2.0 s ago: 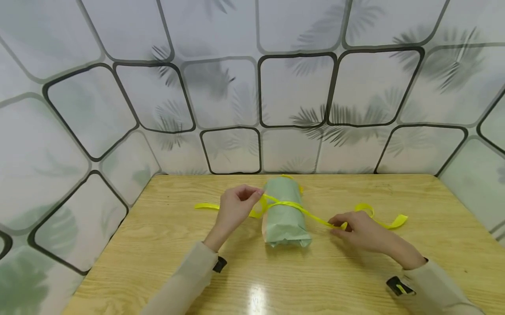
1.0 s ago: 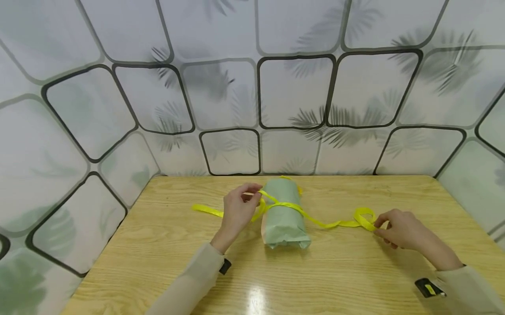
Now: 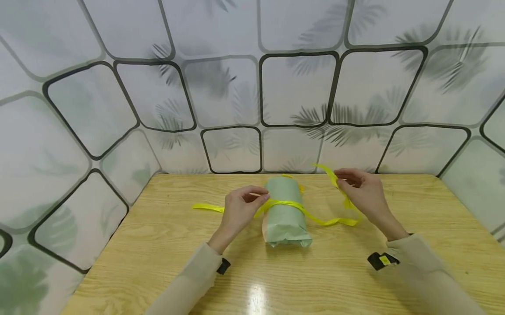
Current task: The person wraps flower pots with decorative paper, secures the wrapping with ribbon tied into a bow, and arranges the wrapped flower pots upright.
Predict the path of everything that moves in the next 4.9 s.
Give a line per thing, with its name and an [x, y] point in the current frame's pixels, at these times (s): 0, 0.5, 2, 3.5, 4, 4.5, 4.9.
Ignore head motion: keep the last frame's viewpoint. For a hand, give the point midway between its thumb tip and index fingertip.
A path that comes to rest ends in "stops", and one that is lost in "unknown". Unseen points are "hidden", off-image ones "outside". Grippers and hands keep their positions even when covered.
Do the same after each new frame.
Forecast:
left hand: [269, 194] [269, 194] [253, 192] [227, 230] [263, 199] [258, 202] [254, 211]
right hand: [335, 176] [281, 180] [276, 192] [280, 192] stops

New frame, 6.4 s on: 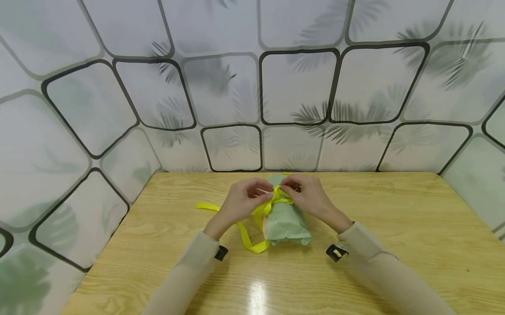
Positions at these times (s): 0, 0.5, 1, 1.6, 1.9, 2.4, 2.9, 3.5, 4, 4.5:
right hand: [280, 188] [279, 189] [279, 188] [279, 188] [284, 185] [285, 194] [287, 191] [294, 185] [294, 187] [298, 191]

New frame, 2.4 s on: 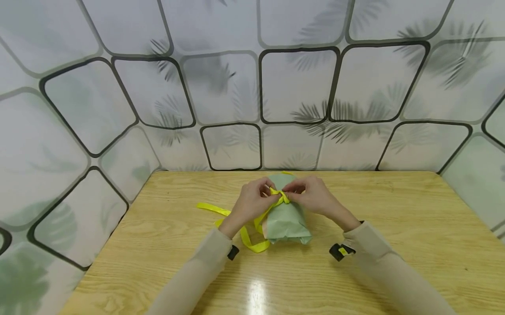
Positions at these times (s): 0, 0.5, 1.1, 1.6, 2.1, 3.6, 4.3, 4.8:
left hand: [277, 195] [276, 193] [272, 190] [272, 193] [267, 198] [269, 195] [269, 191] [268, 189]
right hand: [284, 193] [286, 191] [293, 184] [293, 186] [297, 190] [311, 201] [316, 208] [315, 209]

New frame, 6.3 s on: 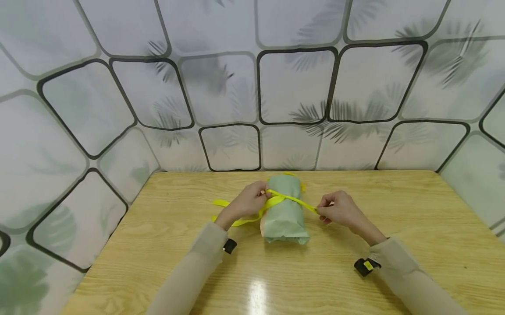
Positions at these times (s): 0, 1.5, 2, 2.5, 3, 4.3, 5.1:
left hand: [267, 197] [260, 211] [259, 214] [259, 212] [266, 197] [266, 193] [272, 205]
right hand: [316, 212] [324, 194] [322, 194] [315, 202] [297, 216] [337, 219] [303, 215]

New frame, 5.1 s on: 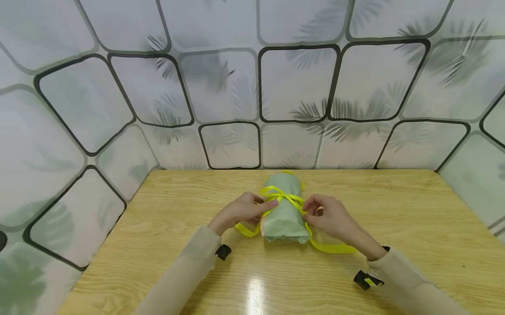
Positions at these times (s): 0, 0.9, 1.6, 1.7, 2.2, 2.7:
flower pot wrapped in green paper: [284, 208] [284, 208] [287, 194] [286, 191] stops
yellow ribbon: [283, 195] [283, 196] [286, 203] [286, 204] [282, 209] [282, 212]
left hand: [272, 203] [269, 213] [275, 202] stops
right hand: [303, 214] [297, 212] [297, 204] [296, 200] [293, 197] [292, 198]

